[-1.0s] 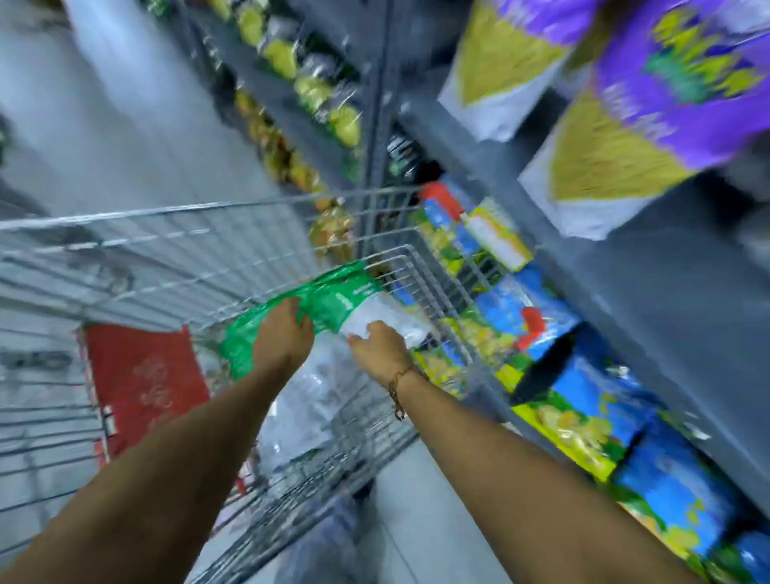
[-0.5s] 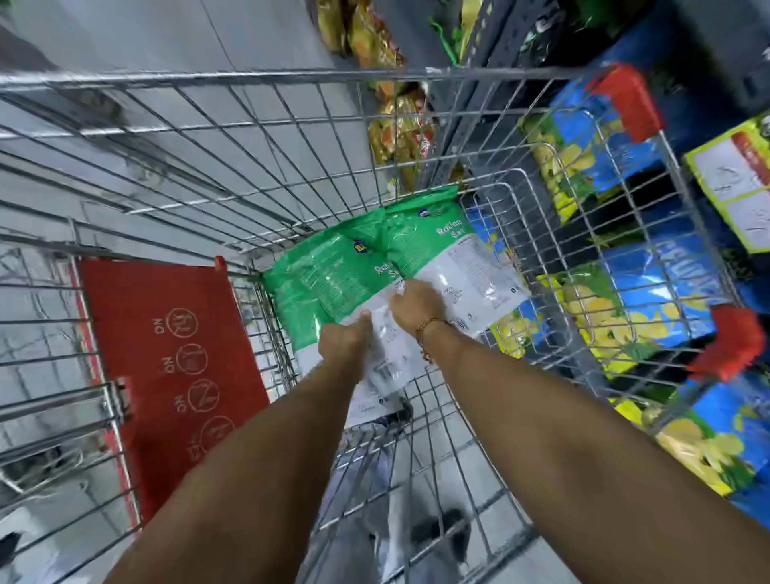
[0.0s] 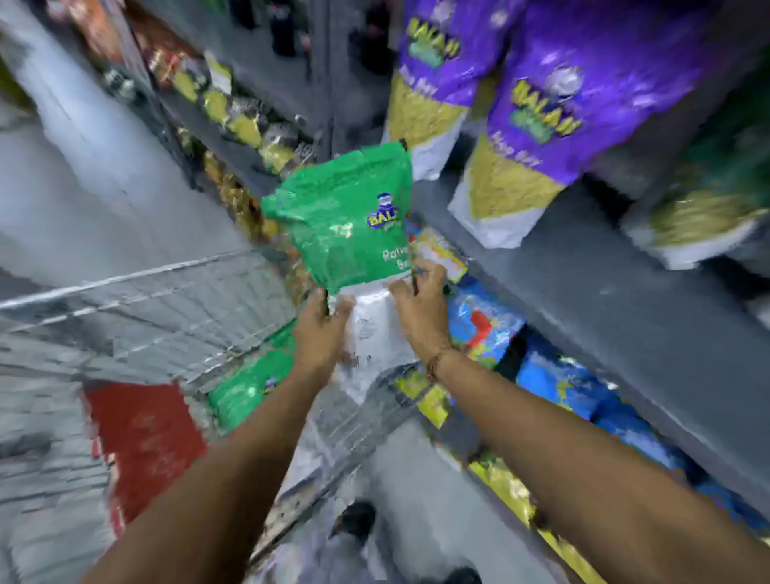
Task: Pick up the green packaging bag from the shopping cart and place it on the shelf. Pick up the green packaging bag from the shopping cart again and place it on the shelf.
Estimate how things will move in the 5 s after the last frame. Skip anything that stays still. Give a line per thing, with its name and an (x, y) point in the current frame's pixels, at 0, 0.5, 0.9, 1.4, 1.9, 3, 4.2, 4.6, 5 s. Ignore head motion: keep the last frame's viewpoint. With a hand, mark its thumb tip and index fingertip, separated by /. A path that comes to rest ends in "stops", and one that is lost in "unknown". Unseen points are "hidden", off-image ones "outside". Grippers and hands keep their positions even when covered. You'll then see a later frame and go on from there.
green Balaji Ratlami Sev bag: (357, 259) outside (746, 228) (746, 236) (762, 231) stops
green Balaji Ratlami Sev bag: (336, 318) (336, 318) (336, 318) (336, 318) (336, 318) (336, 282) outside outside outside
left hand: (349, 297)/(345, 287) (636, 258)/(654, 211) (660, 218)/(683, 239) (691, 203)/(671, 240) (612, 234)/(601, 248) (337, 312)/(326, 309) outside outside (624, 299)/(603, 327)
right hand: (392, 284)/(405, 268) (751, 279)/(762, 262) (718, 281)/(740, 311) outside/(728, 280) (692, 304)/(655, 308) (373, 294)/(375, 287) outside outside (708, 376)/(675, 385)

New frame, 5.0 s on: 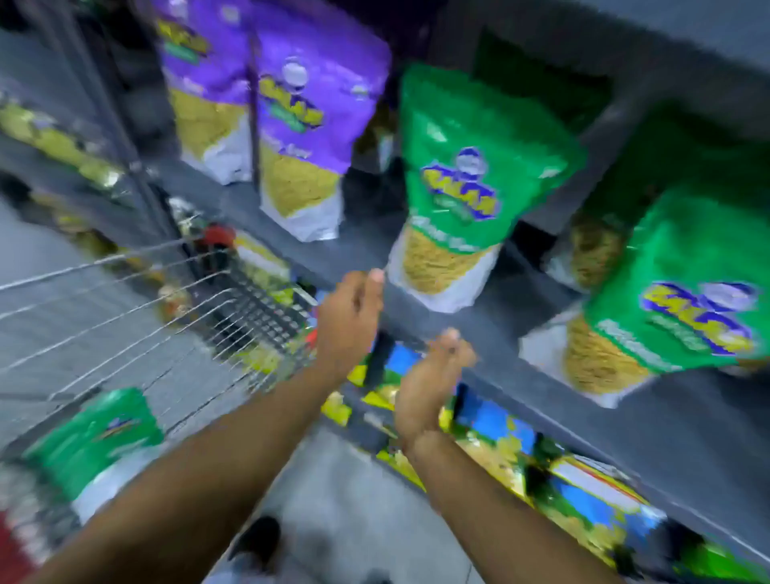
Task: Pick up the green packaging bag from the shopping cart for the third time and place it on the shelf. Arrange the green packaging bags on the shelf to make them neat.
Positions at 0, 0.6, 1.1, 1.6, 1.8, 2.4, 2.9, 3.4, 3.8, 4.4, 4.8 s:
green Balaji Ratlami Sev bag: (463, 193) (463, 193) (463, 193) (463, 193) (463, 193) (463, 193) (463, 193) (463, 193) (446, 202) stops
green Balaji Ratlami Sev bag: (106, 455) (109, 472) (114, 372) (449, 345) (733, 410) outside outside outside stops
left hand: (374, 273)/(377, 302) (89, 481)/(92, 498) (91, 375)/(90, 388) (400, 384)/(384, 342) (693, 452)/(659, 408) outside/(733, 357) outside/(751, 376) (712, 386)/(675, 412) (406, 146)/(414, 153) (428, 232)/(388, 210) (650, 219)/(633, 216)
right hand: (452, 329)/(430, 344) (111, 453)/(139, 446) (146, 370)/(165, 363) (477, 387)/(470, 370) (751, 473)/(709, 447) outside outside (740, 468)/(702, 473) (516, 180)/(508, 179) (495, 257)/(488, 256) outside

